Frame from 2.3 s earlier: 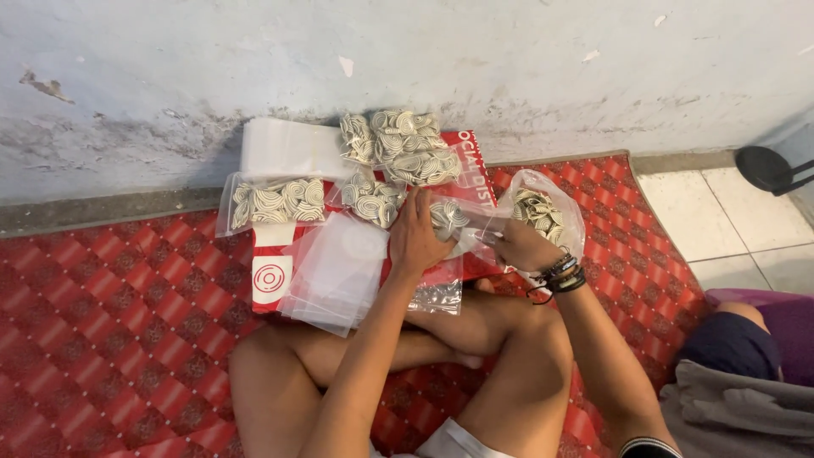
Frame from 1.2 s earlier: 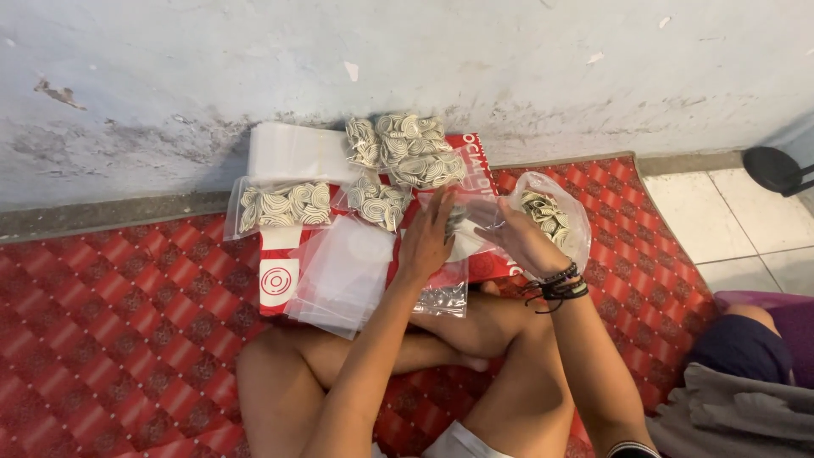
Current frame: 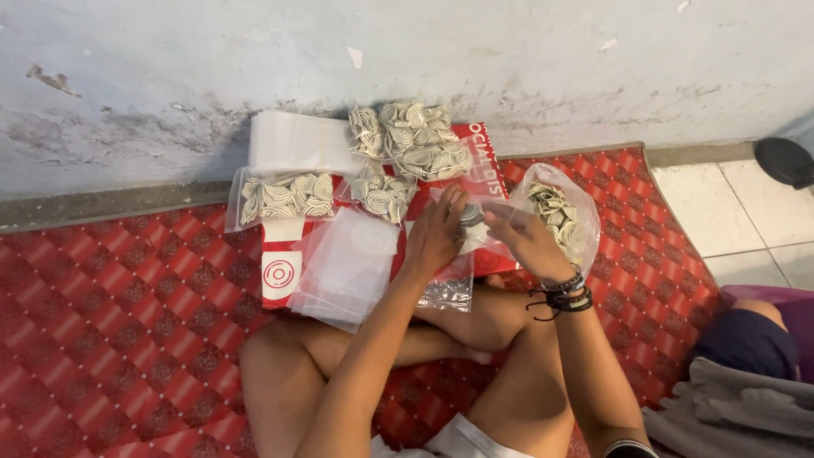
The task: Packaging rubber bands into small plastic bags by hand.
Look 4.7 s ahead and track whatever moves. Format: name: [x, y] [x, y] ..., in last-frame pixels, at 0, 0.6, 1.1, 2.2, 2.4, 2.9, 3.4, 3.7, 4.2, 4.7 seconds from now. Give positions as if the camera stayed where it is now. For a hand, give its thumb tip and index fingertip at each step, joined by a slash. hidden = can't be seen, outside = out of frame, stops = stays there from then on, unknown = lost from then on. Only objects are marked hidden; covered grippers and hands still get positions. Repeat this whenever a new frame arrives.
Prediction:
clear plastic bag partly filled with spiral pieces: [472, 218] [471, 218] [472, 220] [470, 220] [469, 220] [468, 220] [473, 219] [482, 203] [497, 163] [506, 122]
left hand: [459, 231]/[467, 192] [456, 235]/[466, 192] [460, 237]/[465, 192] [457, 233]/[461, 192] [456, 228]/[459, 189] [453, 232]/[459, 189] [462, 236]/[461, 186] [474, 232]/[472, 170] [477, 196]/[481, 119] [494, 156]/[474, 97]
right hand: [484, 216]/[481, 205] [480, 237]/[477, 210] [491, 237]/[486, 216] [479, 246]/[473, 212] [478, 244]/[474, 211] [477, 244]/[469, 217] [483, 234]/[473, 213] [494, 222]/[486, 211] [517, 151]/[502, 142] [566, 91]/[524, 100]

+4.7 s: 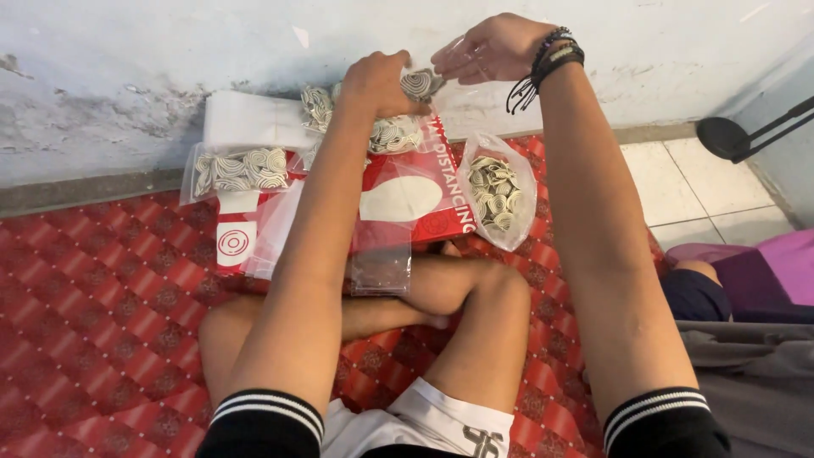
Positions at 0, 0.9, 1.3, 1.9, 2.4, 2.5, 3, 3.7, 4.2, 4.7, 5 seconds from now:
clear plastic bag partly filled with spiral pieces: [430, 83] [423, 127] [412, 131] [414, 140] [431, 156] [433, 156] [419, 164] [399, 166] [399, 171] [404, 168] [409, 157]
left hand: [426, 119]/[405, 65] [424, 155]/[409, 139] [426, 152]/[407, 145] [426, 156]/[410, 140] [428, 190]/[419, 153] [426, 185]/[415, 152] [407, 149]/[404, 152] [373, 154]/[387, 155] [374, 158]/[388, 156] [376, 152]/[394, 157] [378, 144]/[395, 149]
right hand: [469, 44]/[439, 58] [422, 109]/[446, 121] [414, 127]/[418, 133] [421, 136]/[424, 147] [444, 126]/[453, 143] [453, 131]/[460, 148] [461, 127]/[447, 155] [479, 208]/[473, 196] [480, 210]/[476, 205] [472, 211]/[473, 200] [475, 211]/[478, 196]

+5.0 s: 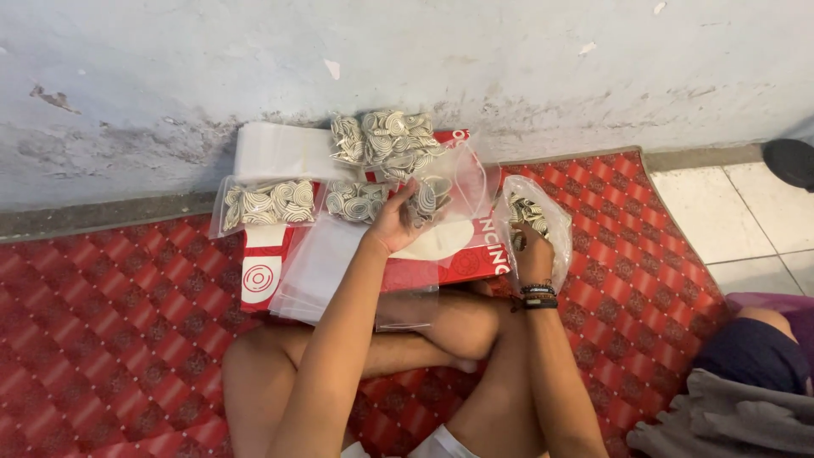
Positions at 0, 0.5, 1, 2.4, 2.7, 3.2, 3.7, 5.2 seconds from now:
clear plastic bag partly filled with spiral pieces: [441, 191] [435, 215] [436, 214] [445, 207] [453, 202] [454, 201] [467, 193] [459, 200]
empty clear plastic bag: [410, 293] [410, 293] [410, 293] [410, 293] [410, 293] [410, 293] [406, 312] hidden
cream striped spiral piece: hidden hidden [523, 225] [503, 180] [512, 186] [510, 186] [519, 186] [530, 188]
left hand: [410, 178]/[428, 183] [403, 203]/[419, 205] [407, 199]/[422, 198] [417, 208]/[428, 203] [433, 210]/[422, 193] [453, 233]/[420, 166] [401, 341]/[415, 274] [410, 234]/[390, 195]
right hand: [511, 243]/[515, 226] [510, 237]/[517, 223] [516, 231]/[521, 221] [506, 185]/[517, 174] [520, 191]/[527, 176] [517, 189]/[524, 180] [527, 188]/[535, 182] [534, 190]/[542, 177]

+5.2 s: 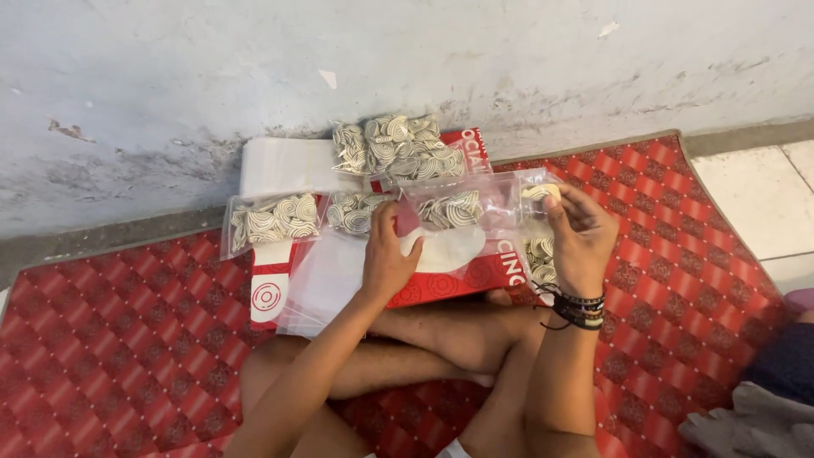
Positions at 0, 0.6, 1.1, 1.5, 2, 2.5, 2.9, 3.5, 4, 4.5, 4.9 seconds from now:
clear plastic bag partly filled with spiral pieces: [467, 206] [451, 221] [447, 222] [446, 222] [448, 226] [454, 235] stops
cream striped spiral piece: [541, 192] [498, 201] [486, 202] [479, 204] [463, 228] [471, 239] hidden hidden hidden hidden hidden
left hand: [421, 241]/[398, 203] [436, 251]/[418, 193] [440, 252]/[415, 201] [437, 249]/[415, 202] [437, 246]/[417, 201] [436, 258]/[427, 204] [452, 257]/[427, 201] [452, 255]/[428, 201] [440, 258]/[427, 203] stops
right hand: [544, 195]/[553, 180] [501, 208]/[510, 194] [494, 204]/[501, 195] [492, 207]/[493, 206] [501, 213]/[495, 207] [488, 218]/[490, 226] [474, 233]/[496, 204] [474, 243]/[480, 224] [480, 246]/[478, 222] [473, 248]/[472, 223] [468, 251]/[462, 227]

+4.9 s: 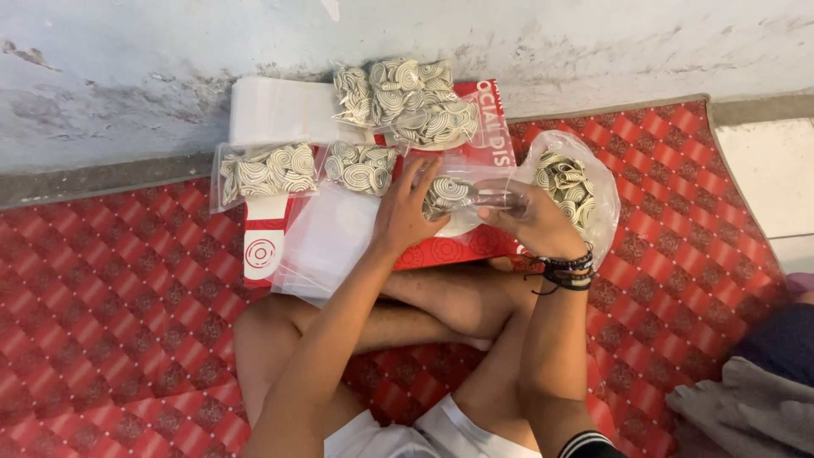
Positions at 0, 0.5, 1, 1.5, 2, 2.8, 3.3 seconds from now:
right hand: [482, 216]/[476, 188] [485, 213]/[471, 192] [547, 185]/[548, 176] [527, 192]/[535, 174] [527, 188]/[538, 173] [546, 190]/[547, 175] [556, 177]/[560, 168]

